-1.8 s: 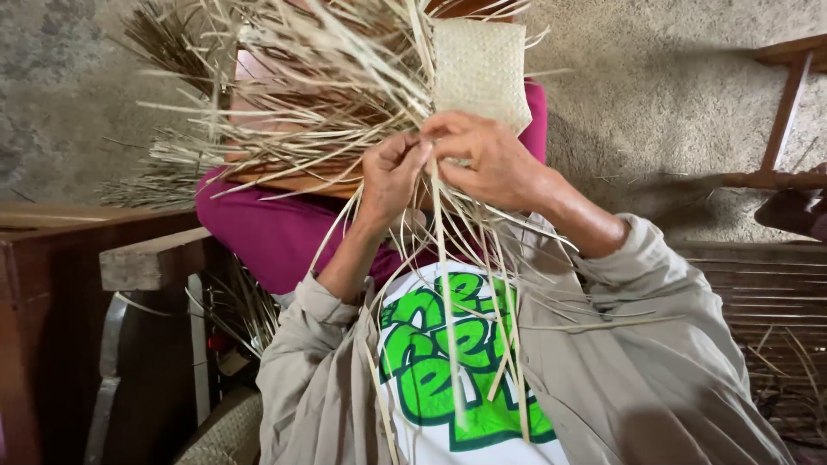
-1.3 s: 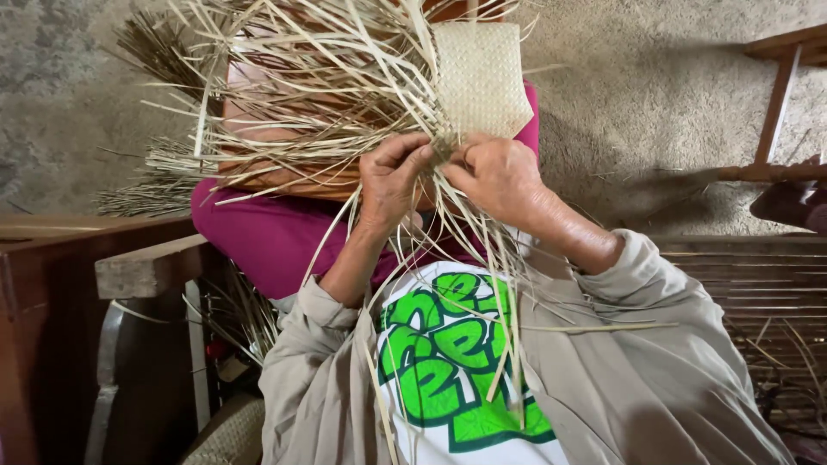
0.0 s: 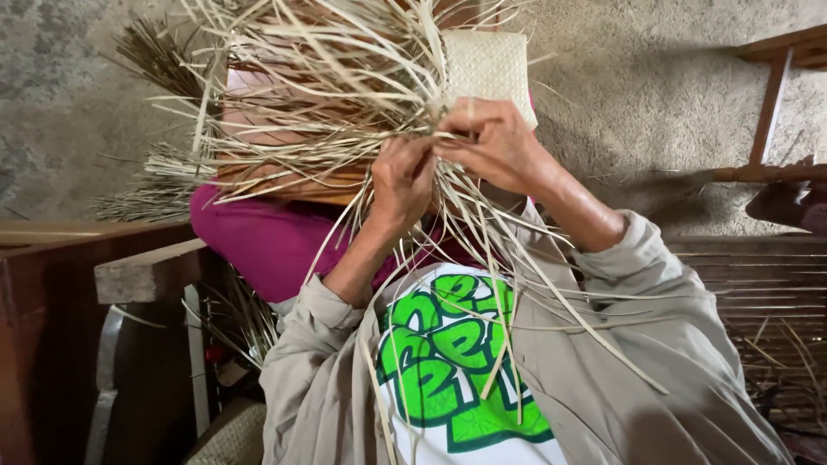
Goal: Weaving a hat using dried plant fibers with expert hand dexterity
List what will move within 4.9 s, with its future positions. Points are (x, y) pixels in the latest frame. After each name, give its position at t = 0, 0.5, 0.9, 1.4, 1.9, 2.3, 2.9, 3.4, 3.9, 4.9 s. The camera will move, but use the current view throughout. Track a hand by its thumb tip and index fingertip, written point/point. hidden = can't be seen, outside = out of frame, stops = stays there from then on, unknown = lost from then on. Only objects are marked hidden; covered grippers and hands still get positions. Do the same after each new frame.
left hand: (431, 151)/(435, 149) (438, 147)/(437, 150) (452, 152)/(442, 153) (435, 141)/(443, 125) (425, 141)/(426, 157) (439, 142)/(436, 141) (441, 127)/(424, 121) (437, 134)/(430, 130) (429, 115)/(424, 136) (432, 155)/(428, 147)
right hand: (441, 153)/(439, 143) (470, 166)/(472, 166) (465, 158)/(448, 159) (442, 121)/(456, 133) (439, 129)/(453, 145) (489, 165)/(474, 187) (440, 155)/(425, 123) (429, 141)/(435, 134) (405, 256)/(388, 244) (419, 146)/(426, 137)

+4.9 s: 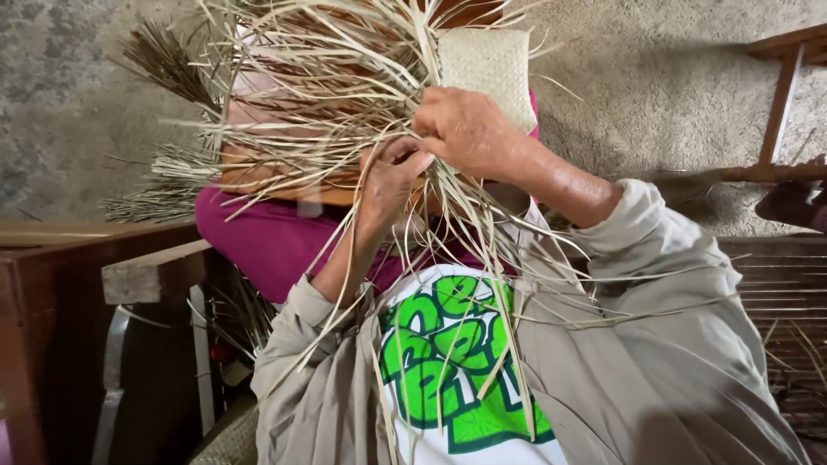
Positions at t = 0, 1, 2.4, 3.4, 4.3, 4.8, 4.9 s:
partly woven straw hat with loose fibers: (470, 74) (481, 83) (489, 80) (492, 90) (485, 80) (480, 89) (480, 72)
left hand: (435, 156)/(432, 148) (453, 153)/(449, 144) (456, 148)/(456, 137) (457, 153)/(453, 158) (443, 144)/(444, 156) (439, 127)/(444, 144) (437, 131)/(442, 136)
right hand: (422, 147)/(430, 138) (445, 165)/(448, 163) (459, 153)/(425, 139) (480, 173)/(479, 176) (467, 146)/(473, 145) (640, 72)/(549, 215) (528, 145)/(475, 107)

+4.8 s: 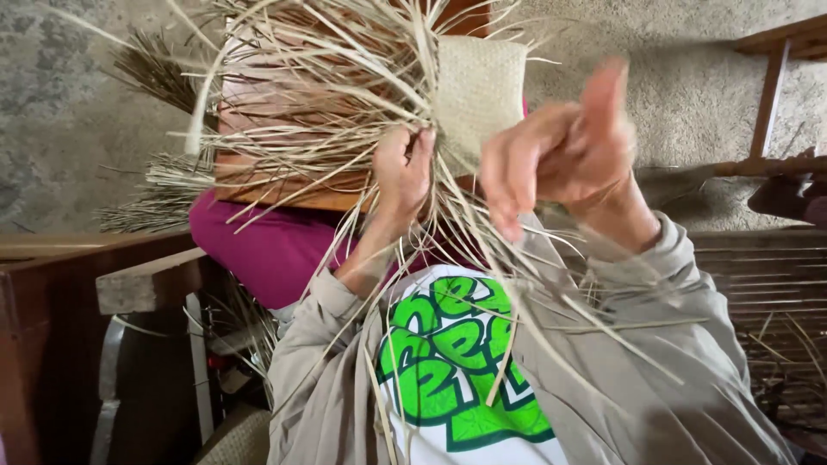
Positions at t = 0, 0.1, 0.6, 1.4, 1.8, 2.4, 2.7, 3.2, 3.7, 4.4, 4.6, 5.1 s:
partly woven straw hat with loose fibers: (468, 90) (465, 74) (469, 78) (474, 77) (484, 73) (482, 88) (481, 81) (481, 76) (485, 69) (489, 89) (496, 94) (498, 96)
left hand: (428, 128)/(434, 146) (427, 133)/(432, 138) (441, 124)/(434, 130) (457, 134)/(438, 134) (454, 141)/(442, 137) (432, 117)/(434, 148) (436, 151)/(432, 140) (436, 152)/(437, 156) (432, 141)/(443, 140) (449, 144)/(449, 149) (463, 154)/(461, 151) (466, 157)/(465, 152)
right hand: (617, 70)/(534, 212) (512, 144)/(461, 108) (443, 141)/(429, 128) (437, 137)/(434, 130) (443, 132)/(452, 132) (439, 166)/(425, 145) (463, 138)/(460, 126) (430, 132)/(436, 144) (427, 131)/(437, 132) (469, 169)/(468, 168) (473, 174)/(476, 174) (472, 188)/(472, 177)

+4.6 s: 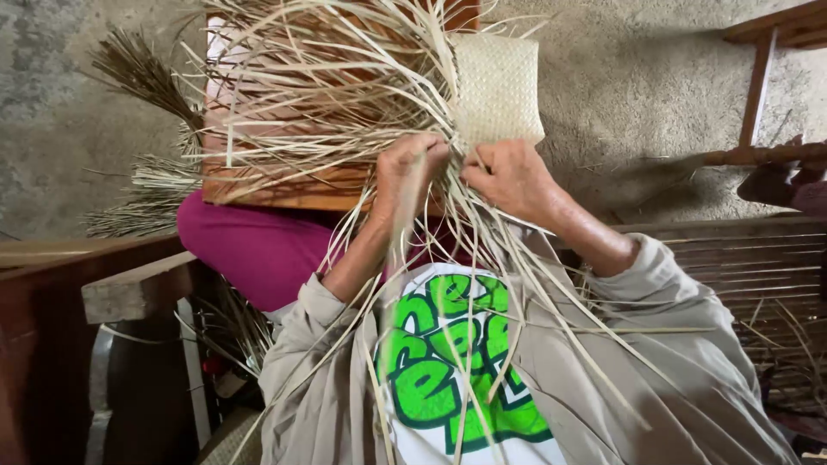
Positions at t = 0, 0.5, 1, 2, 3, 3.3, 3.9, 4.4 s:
partly woven straw hat with loose fibers: (485, 88) (487, 90) (484, 87) (493, 80) (496, 98) (500, 102) (498, 79) (494, 90)
left hand: (453, 150)/(451, 147) (456, 153)/(454, 148) (458, 156)/(452, 149) (456, 155)/(451, 150) (450, 155)/(448, 164) (465, 163)/(462, 164) (453, 152)/(439, 171) (451, 148)/(456, 155)
right hand: (464, 170)/(467, 170) (462, 184)/(463, 173) (465, 166)/(451, 162) (444, 146)/(451, 151) (492, 166)/(495, 161) (481, 182)/(481, 179) (462, 145)/(465, 150) (466, 169)/(475, 165)

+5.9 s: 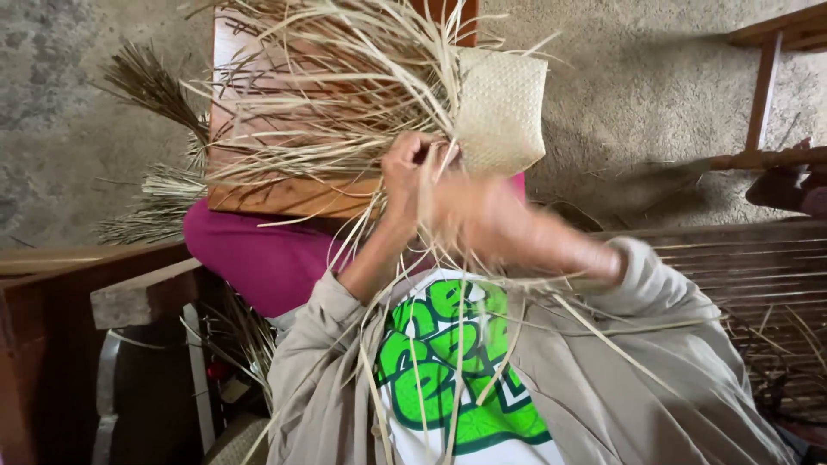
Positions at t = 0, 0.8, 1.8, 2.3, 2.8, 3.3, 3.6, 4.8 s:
partly woven straw hat with loose fibers: (488, 106) (468, 108) (409, 100) (414, 107) (430, 120) (439, 114) (438, 107) (442, 103)
left hand: (451, 146)/(443, 144) (427, 165)/(420, 175) (375, 189)/(381, 177) (379, 171)/(379, 162) (408, 187)/(405, 181) (421, 190)/(417, 185) (416, 177)/(412, 176) (422, 175)/(414, 177)
right hand: (437, 217)/(438, 217) (492, 116)/(530, 80) (368, 176)/(372, 175) (379, 188)/(382, 195) (429, 213)/(433, 215) (422, 189)/(394, 179) (408, 179)/(402, 171) (424, 180)/(403, 181)

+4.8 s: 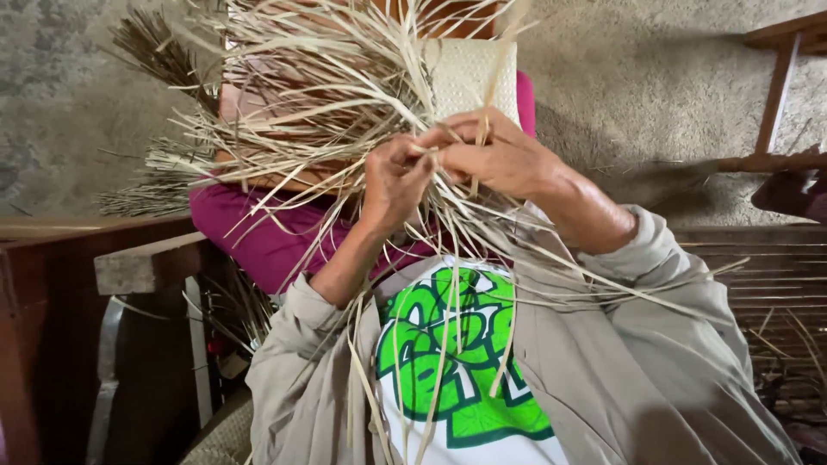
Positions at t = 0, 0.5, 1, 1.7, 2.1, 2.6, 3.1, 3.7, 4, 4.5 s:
partly woven straw hat with loose fibers: (463, 85) (460, 70) (455, 63) (460, 86) (456, 81) (446, 78) (450, 101) (444, 90) (453, 87) (454, 74)
left hand: (435, 160)/(427, 161) (428, 146)/(427, 124) (434, 152)/(432, 133) (428, 147)/(431, 158) (437, 138)/(424, 144) (420, 134)/(409, 132) (413, 132)/(408, 143) (408, 164)/(406, 159) (422, 161)/(417, 151) (418, 162)/(422, 155)
right hand: (441, 160)/(420, 161) (428, 130)/(435, 132) (421, 114)/(422, 136) (451, 186)/(456, 192) (435, 164)/(418, 145) (407, 141)/(411, 135) (362, 286)/(363, 283) (439, 143)/(430, 133) (411, 155)/(403, 145) (401, 136)/(408, 139)

